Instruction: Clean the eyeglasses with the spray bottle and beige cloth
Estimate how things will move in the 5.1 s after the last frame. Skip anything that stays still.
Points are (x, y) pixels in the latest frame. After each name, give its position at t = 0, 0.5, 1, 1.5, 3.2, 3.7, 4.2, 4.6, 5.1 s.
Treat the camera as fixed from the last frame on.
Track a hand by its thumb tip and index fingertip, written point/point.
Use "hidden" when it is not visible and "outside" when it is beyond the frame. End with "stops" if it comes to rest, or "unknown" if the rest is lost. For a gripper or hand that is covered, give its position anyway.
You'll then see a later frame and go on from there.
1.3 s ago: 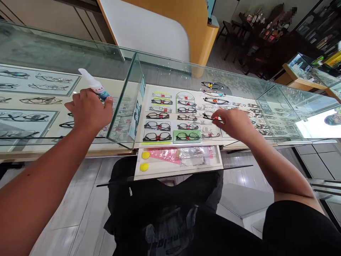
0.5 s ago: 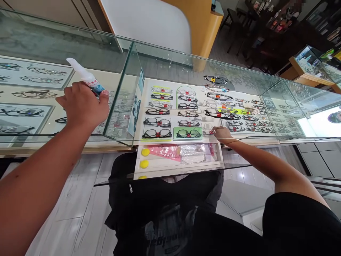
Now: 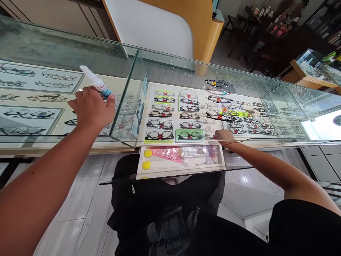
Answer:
clear gray eyeglasses with red tag: (212, 136) (193, 152) (207, 133) (218, 128) stops
black round eyeglasses: (190, 135) (190, 135) (190, 135) (190, 135) (188, 135) (179, 160) (185, 138) (188, 134) (190, 135)
right hand: (216, 137)/(217, 136) (199, 152)/(198, 151) (215, 132)/(213, 130) (224, 128)/(224, 126) (192, 136)/(192, 137) (181, 160)/(182, 158) (189, 139)/(189, 139) (189, 137)/(191, 135) (200, 171)/(198, 152)

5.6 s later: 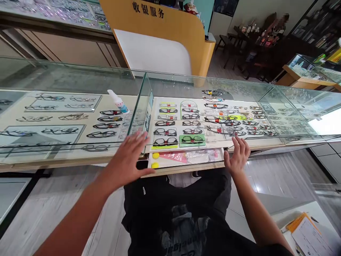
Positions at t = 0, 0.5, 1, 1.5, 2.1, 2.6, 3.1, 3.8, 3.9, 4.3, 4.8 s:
clear gray eyeglasses with red tag: (218, 130) (218, 130) (218, 130) (218, 130) (222, 126) (214, 125) (168, 99) (170, 99) (171, 99) (171, 96) (177, 79)
left hand: (152, 161)/(149, 132) (157, 152)/(153, 130) (156, 145)/(153, 130) (162, 146)/(159, 132) (221, 128)/(220, 127) (216, 126)/(210, 123) (169, 97)/(167, 100) (171, 98)/(168, 100) (171, 97)/(168, 100) (171, 94)/(168, 97) (177, 79)/(174, 83)
right hand: (225, 151)/(232, 137) (230, 146)/(239, 129) (228, 140)/(237, 129) (228, 138)/(237, 129) (227, 138)/(236, 129) (226, 138)/(236, 129) (220, 124)/(220, 117) (219, 118)/(217, 114) (218, 117)/(217, 113) (214, 110)/(215, 102) (180, 81)/(180, 83)

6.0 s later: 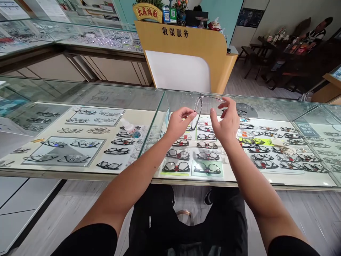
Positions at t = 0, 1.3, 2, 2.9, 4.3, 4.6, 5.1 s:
small white spray bottle: (131, 129) (131, 129) (131, 129) (176, 110) (186, 118) (195, 122) (176, 103)
clear gray eyeglasses with red tag: (198, 112) (187, 102) (200, 111) (209, 105) (201, 111) (209, 107) (212, 106)
left hand: (197, 113)/(195, 115) (187, 105)/(185, 105) (156, 121)/(145, 111) (168, 88)/(179, 116) (190, 106)/(186, 127) (201, 117)/(188, 131) (182, 106)/(177, 107)
right hand: (212, 109)/(219, 99) (208, 112)/(216, 101) (194, 123)/(194, 112) (205, 119)/(199, 111) (204, 115)/(194, 119) (211, 109)/(200, 111) (213, 107)/(202, 110)

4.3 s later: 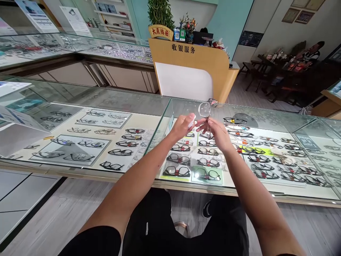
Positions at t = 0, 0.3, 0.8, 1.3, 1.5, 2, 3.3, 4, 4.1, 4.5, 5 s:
small white spray bottle: (190, 123) (198, 127) (181, 109) (177, 113) (175, 110) (178, 111) stops
clear gray eyeglasses with red tag: (205, 117) (212, 114) (214, 113) (243, 110) (327, 119) outside (307, 182) (229, 147) (225, 148) (216, 156) (212, 159)
beige cloth: hidden hidden hidden hidden hidden hidden (208, 151) (194, 139) (197, 140) (198, 142) (201, 144)
left hand: (195, 112)/(189, 131) (205, 123)/(191, 135) (187, 112)/(182, 113) (183, 116)/(177, 111) (184, 116)/(171, 103) (281, 153)/(294, 154) (218, 138)/(204, 145) (199, 124)/(195, 126) (201, 124)/(197, 127) (200, 132)/(199, 135) unknown
right hand: (207, 120)/(198, 124) (214, 115)/(204, 117) (215, 114)/(205, 116) (250, 108)/(230, 109) (333, 112)/(295, 112) outside (320, 185)/(290, 179) (234, 147)/(219, 151) (229, 148)/(215, 152) (216, 155)/(203, 160) (211, 163)/(198, 167)

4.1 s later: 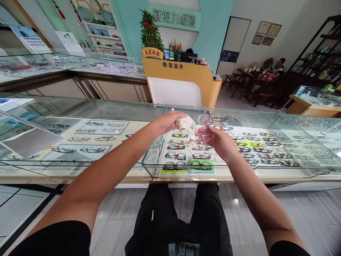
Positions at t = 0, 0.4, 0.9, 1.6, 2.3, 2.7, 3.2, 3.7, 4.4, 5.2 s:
clear gray eyeglasses with red tag: (205, 127) (200, 132) (197, 133) (197, 135) (192, 129) (193, 118) (191, 119) (191, 117) stops
beige cloth: (188, 127) (189, 127) (191, 128) (194, 129) (193, 123) (195, 111) (193, 114) stops
right hand: (207, 126)/(199, 131) (200, 131)/(192, 137) (197, 134)/(189, 140) (195, 134)/(188, 142) (190, 129)/(184, 135) (193, 116)/(186, 118) (191, 119)/(187, 125) (191, 119)/(188, 125) (190, 118)/(186, 125) (192, 117)/(189, 124)

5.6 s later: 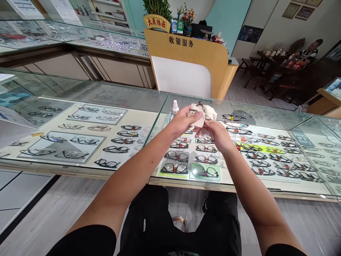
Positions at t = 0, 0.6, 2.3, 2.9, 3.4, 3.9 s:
clear gray eyeglasses with red tag: (202, 119) (207, 115) (208, 107) (215, 115) (219, 111) (215, 112)
beige cloth: (204, 114) (198, 109) (206, 122) (210, 129) stops
left hand: (207, 111)/(201, 114) (197, 102)/(197, 105) (207, 114)/(206, 116) (212, 123)/(209, 121) (208, 115)/(205, 122) (211, 121)/(211, 124)
right hand: (202, 121)/(197, 130) (210, 115)/(201, 121) (217, 114)/(214, 109) (215, 115)/(212, 115) (220, 111)/(216, 111) (216, 112)/(212, 112)

